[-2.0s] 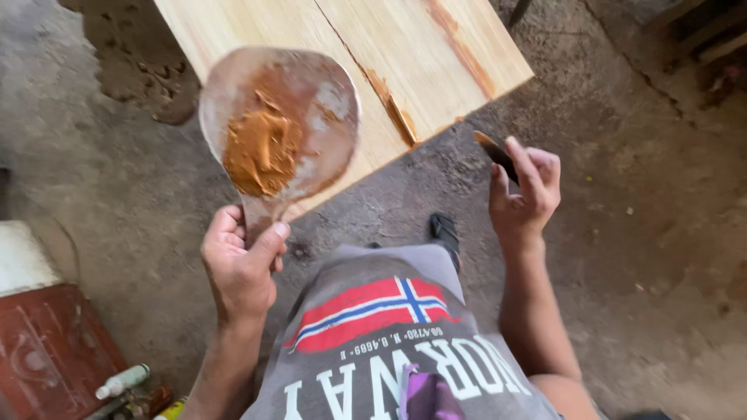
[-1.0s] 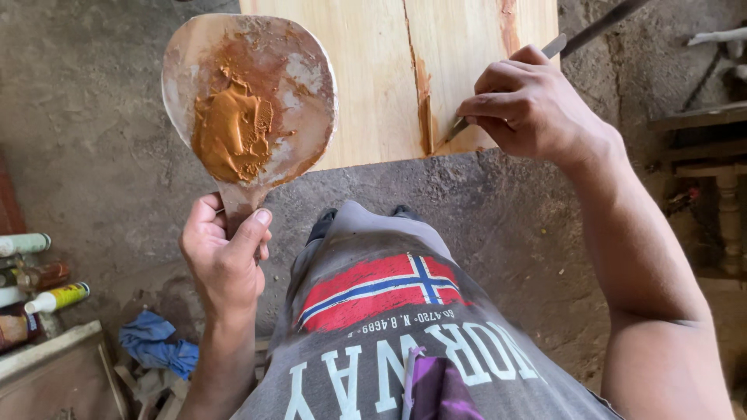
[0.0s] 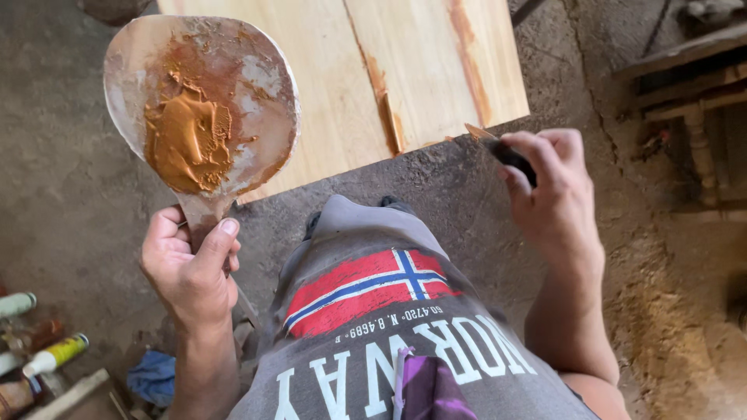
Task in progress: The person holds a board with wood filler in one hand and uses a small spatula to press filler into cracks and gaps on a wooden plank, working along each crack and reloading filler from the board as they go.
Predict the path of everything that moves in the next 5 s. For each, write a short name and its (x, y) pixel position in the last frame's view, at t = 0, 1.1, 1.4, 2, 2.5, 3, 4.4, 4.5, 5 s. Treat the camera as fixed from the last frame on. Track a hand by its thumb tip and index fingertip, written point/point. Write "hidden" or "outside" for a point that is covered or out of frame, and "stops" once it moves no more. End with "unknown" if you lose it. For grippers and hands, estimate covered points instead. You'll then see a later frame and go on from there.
round paddle board with orange filler: (202, 114) (246, 90) (252, 71) (242, 69) (236, 78) (229, 78) (329, 150) (334, 152) (341, 173)
small black-handled spatula: (504, 153) (468, 139) (445, 172) (464, 141) (504, 172) (504, 172) (504, 10) outside outside
left hand: (228, 221)/(205, 210) (241, 205)/(219, 187) (239, 195)/(216, 177) (229, 191)/(208, 172) (231, 199)/(213, 178) (234, 206)/(208, 185) (415, 217)/(389, 224) (417, 215)/(392, 223) (417, 219)/(397, 228)
right hand: (504, 167)/(510, 137) (459, 157)/(477, 136) (444, 193)/(449, 175) (466, 148)/(456, 163) (511, 199)/(520, 172) (523, 197)/(517, 171) outside/(495, 7) outside outside

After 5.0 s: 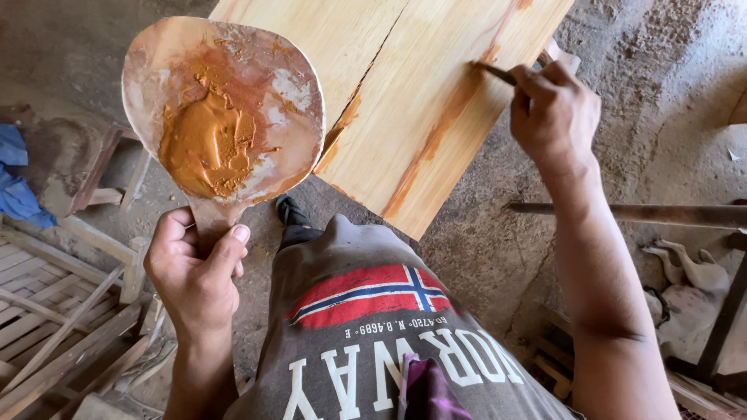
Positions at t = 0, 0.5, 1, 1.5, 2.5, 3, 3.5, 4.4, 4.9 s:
round paddle board with orange filler: (222, 118) (207, 126) (209, 124) (209, 128) (226, 160) (216, 153) (290, 131) (264, 129) (241, 195)
small black-handled spatula: (511, 78) (440, 177) (442, 147) (455, 144) (445, 206) (476, 145) (421, 170) (486, 140) (434, 89)
left hand: (240, 229)/(218, 218) (227, 232)/(208, 221) (226, 230)/(206, 220) (225, 231)/(207, 223) (230, 250)/(213, 245) (227, 249)/(206, 241) (279, 236)/(257, 213) (283, 236)/(258, 219) (305, 263)/(286, 268)
right hand: (527, 83)/(520, 77) (451, 181)/(450, 184) (453, 155)/(448, 146) (468, 154)/(460, 138) (457, 208)/(453, 203) (482, 137)/(491, 144) (446, 180)/(430, 170) (513, 135)/(491, 132) (447, 85)/(428, 85)

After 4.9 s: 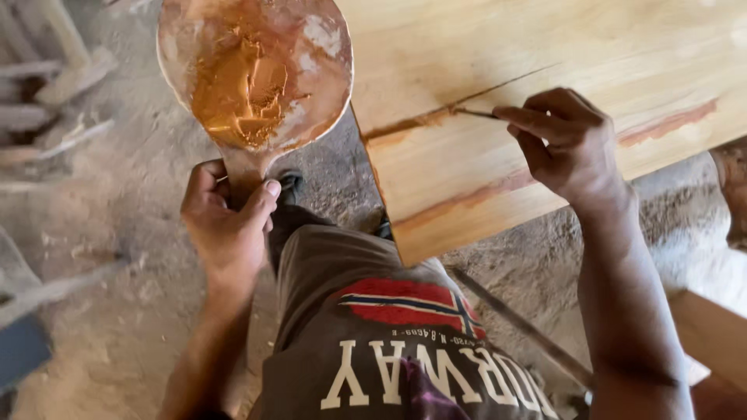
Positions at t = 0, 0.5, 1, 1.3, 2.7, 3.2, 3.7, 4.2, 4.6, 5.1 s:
round paddle board with orange filler: (254, 68) (238, 130) (262, 147) (258, 146) (269, 133) (253, 149) (268, 136) (276, 129) stops
small black-handled spatula: (502, 117) (464, 86) (493, 83) (472, 95) (480, 96) (472, 99) (483, 89) (499, 92) (511, 105) (535, 66)
left hand: (270, 184)/(246, 175) (283, 220)/(261, 215) (304, 230)/(280, 227) (304, 228)/(281, 225) (310, 218)/(287, 214) (301, 231)/(279, 227) (310, 221)/(287, 216) (316, 216)/(293, 211) stops
right hand: (513, 123)/(502, 109) (469, 88)/(452, 91) (503, 81)/(478, 88) (473, 96)/(445, 102) (479, 99)/(453, 105) (481, 98)/(460, 104) (490, 87)/(466, 93) (509, 85)/(492, 89) (515, 104)/(501, 104) (529, 66)/(504, 72)

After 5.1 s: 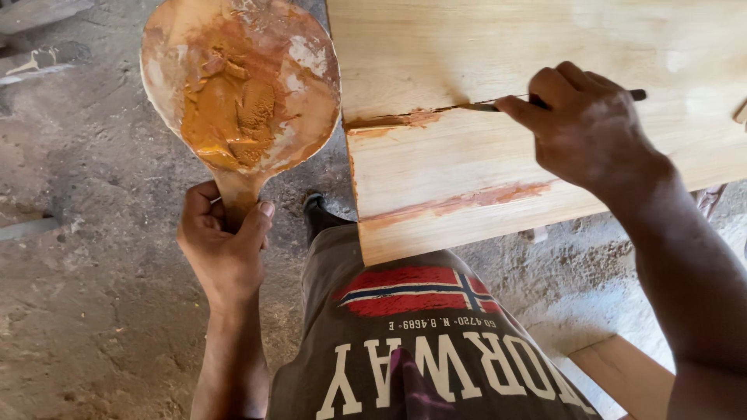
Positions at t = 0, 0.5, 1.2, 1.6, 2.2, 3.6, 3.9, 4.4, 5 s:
round paddle board with orange filler: (240, 87) (238, 92) (331, 52) (340, 52) (244, 65) (248, 82) stops
small black-handled spatula: (539, 102) (564, 100) (429, 91) (402, 135) (494, 123) (493, 109) (511, 107) (480, 144) (517, 129)
left hand: (264, 204)/(238, 190) (266, 208)/(241, 193) (314, 181)/(280, 159) (337, 180)/(300, 158) (280, 186)/(246, 172) (276, 198)/(242, 181) stops
right hand: (533, 100)/(506, 100) (555, 98)/(535, 102) (451, 103)/(423, 85) (423, 144)/(404, 118) (515, 128)/(503, 120) (488, 113)/(466, 117) (509, 108)/(486, 110) (489, 142)/(467, 143) (521, 127)/(501, 128)

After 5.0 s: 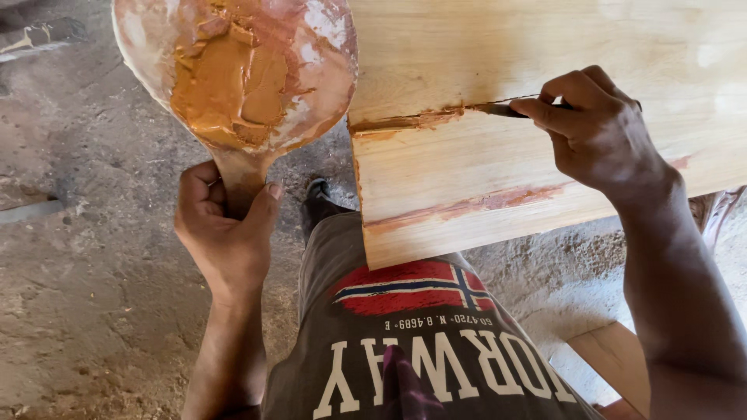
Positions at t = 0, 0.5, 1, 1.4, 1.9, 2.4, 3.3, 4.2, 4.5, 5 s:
round paddle board with orange filler: (236, 62) (238, 62) (236, 60) (222, 69) (235, 37) outside outside outside outside (467, 14)
small black-handled spatula: (537, 110) (543, 106) (508, 125) (559, 110) (513, 127) (490, 141) (551, 165) (578, 148) (487, 166) (487, 171)
left hand: (270, 188)/(236, 171) (270, 186)/(236, 170) (268, 184)/(234, 168) (263, 193)/(227, 176) (262, 173)/(222, 159) (395, 25)/(362, 7) (409, 30)/outside (420, 41)/(394, 7) stops
right hand: (542, 108)/(519, 109) (535, 104)/(521, 106) (509, 118)/(494, 118) (547, 105)/(518, 110) (536, 130)/(515, 122) (509, 157)/(494, 140) (537, 162)/(516, 150) (535, 143)/(529, 140) (500, 169)/(487, 165) (488, 183)/(483, 182)

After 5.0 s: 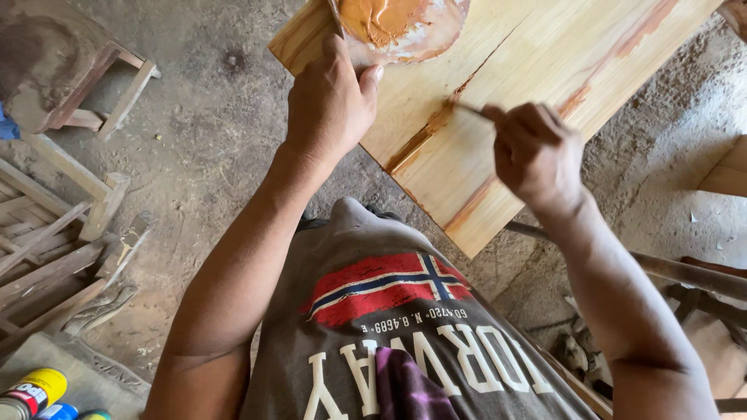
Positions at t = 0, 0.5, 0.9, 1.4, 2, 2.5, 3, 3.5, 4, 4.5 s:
round paddle board with orange filler: (397, 23) (396, 20) (398, 26) outside (410, 10) (415, 20) (418, 27) (425, 24) (426, 32) (423, 27)
small black-handled spatula: (490, 114) (473, 130) (501, 92) (446, 13) (488, 48) (461, 113) (474, 94) (481, 100) (479, 98) (502, 75)
left hand: (379, 69)/(344, 62) (377, 69)/(343, 60) (377, 70)/(342, 58) (377, 68)/(347, 55) (388, 78)/(352, 57) (387, 82)/(354, 59) (384, 83)/(351, 55) (390, 81)/(353, 53) stops
right hand: (497, 123)/(493, 124) (487, 126)/(490, 136) (511, 93)/(495, 94) (469, 13)/(447, 7) (484, 37)/(477, 40) (471, 114)/(448, 115) (473, 93)/(446, 111) (498, 77)/(472, 97) (480, 99)/(447, 118) (497, 71)/(466, 99)

